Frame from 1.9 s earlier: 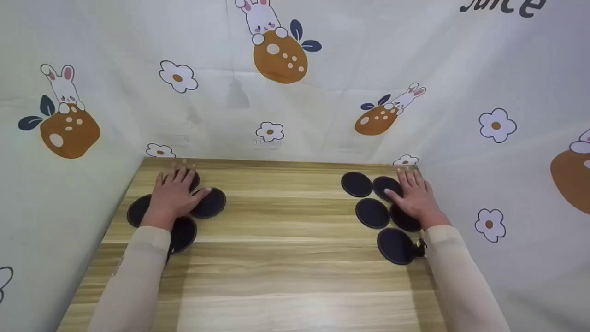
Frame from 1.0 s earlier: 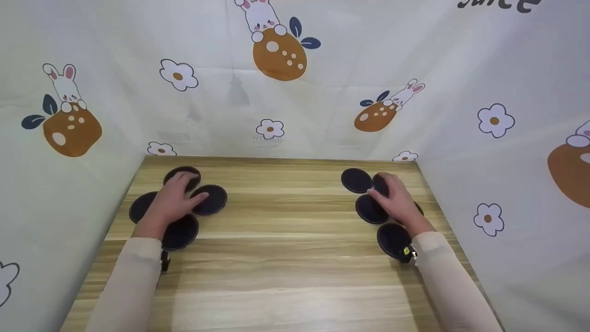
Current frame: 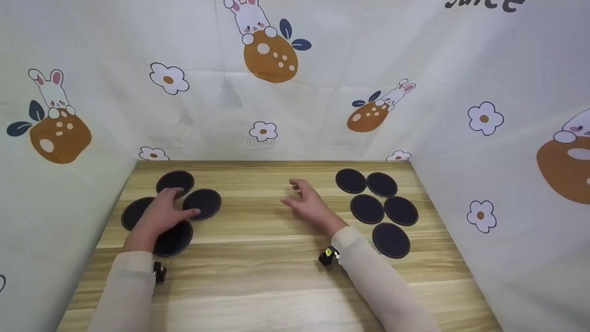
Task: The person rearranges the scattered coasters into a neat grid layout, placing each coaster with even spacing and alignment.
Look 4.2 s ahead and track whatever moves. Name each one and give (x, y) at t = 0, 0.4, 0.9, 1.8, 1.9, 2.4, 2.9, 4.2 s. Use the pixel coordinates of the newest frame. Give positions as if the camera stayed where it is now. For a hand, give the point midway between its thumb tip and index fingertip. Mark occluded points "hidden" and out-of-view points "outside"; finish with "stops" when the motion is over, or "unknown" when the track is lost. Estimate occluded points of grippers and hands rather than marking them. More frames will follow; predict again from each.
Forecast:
round black coaster: (202, 204) (202, 204) (202, 204) (201, 203) (201, 204) (201, 203) (202, 203) (234, 180)
left hand: (187, 202) (188, 203) (190, 205) (192, 207) (193, 208) (195, 208) (196, 209) (226, 185)
right hand: (283, 192) (256, 194) (224, 199) (204, 207) (204, 207) (203, 206) (202, 209) (234, 184)

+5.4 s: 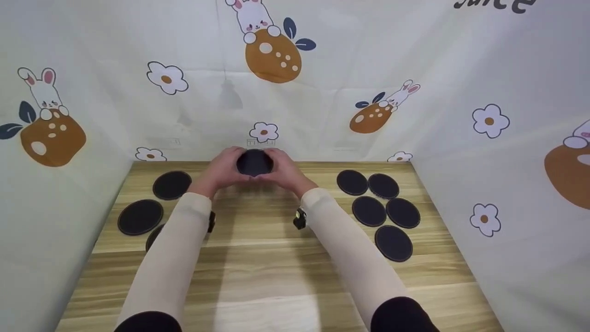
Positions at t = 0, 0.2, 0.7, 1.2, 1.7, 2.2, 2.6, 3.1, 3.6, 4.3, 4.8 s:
round black coaster: (254, 163) (255, 163) (254, 173) (254, 179) stops
left hand: (246, 168) (247, 168) (247, 178) (250, 185) (250, 187) (250, 187) (250, 187) (254, 183) (289, 192) (336, 204) (352, 208)
right hand: (255, 167) (256, 167) (253, 177) (255, 183) (250, 187) (253, 187) (252, 187) (265, 181) (301, 193) (353, 200) (369, 207)

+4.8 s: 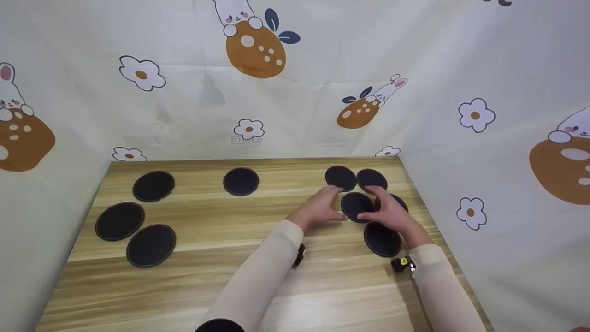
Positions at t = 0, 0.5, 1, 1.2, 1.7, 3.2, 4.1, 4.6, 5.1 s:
round black coaster: (358, 207) (358, 207) (359, 207) (359, 207) (358, 204) (307, 181) (283, 172) (278, 170) (276, 175)
left hand: (341, 205) (348, 209) (349, 209) (349, 209) (347, 207) (298, 184) (275, 176) (269, 175) (268, 179)
right hand: (358, 204) (359, 209) (357, 210) (357, 210) (356, 209) (307, 185) (283, 177) (277, 175) (276, 178)

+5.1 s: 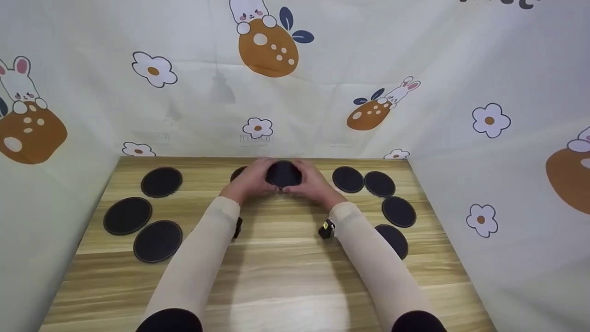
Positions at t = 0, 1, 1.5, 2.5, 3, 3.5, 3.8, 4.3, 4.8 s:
left hand: (276, 178) (274, 182) (274, 183) (273, 182) (284, 181) (310, 182) (322, 181) (334, 177) (341, 184)
right hand: (283, 178) (282, 180) (282, 181) (282, 181) (296, 179) (325, 180) (337, 180) (351, 180) (352, 182)

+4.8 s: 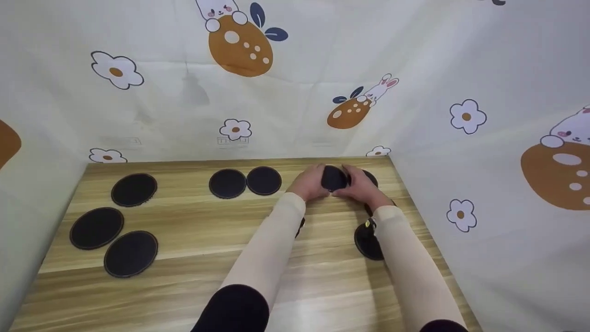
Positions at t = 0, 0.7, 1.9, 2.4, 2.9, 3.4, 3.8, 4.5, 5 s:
round black coaster: (333, 178) (333, 178) (326, 177) (312, 175) (303, 176) (297, 174) (296, 175) stops
left hand: (324, 184) (326, 183) (319, 182) (306, 180) (295, 179) (289, 177) (289, 179) (290, 181) (291, 184)
right hand: (334, 181) (331, 182) (325, 181) (312, 180) (301, 181) (296, 177) (294, 180) (297, 182) (297, 184)

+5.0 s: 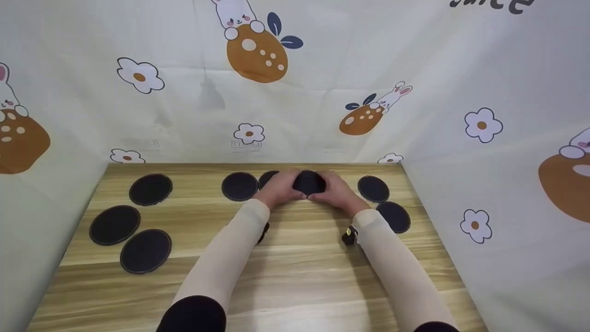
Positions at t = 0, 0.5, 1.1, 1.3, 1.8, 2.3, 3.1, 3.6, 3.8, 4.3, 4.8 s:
left hand: (302, 189) (301, 188) (301, 187) (300, 187) (295, 188) (274, 199) (238, 211) (234, 217) stops
right hand: (307, 188) (308, 188) (308, 188) (308, 188) (308, 188) (314, 199) (322, 204) unknown

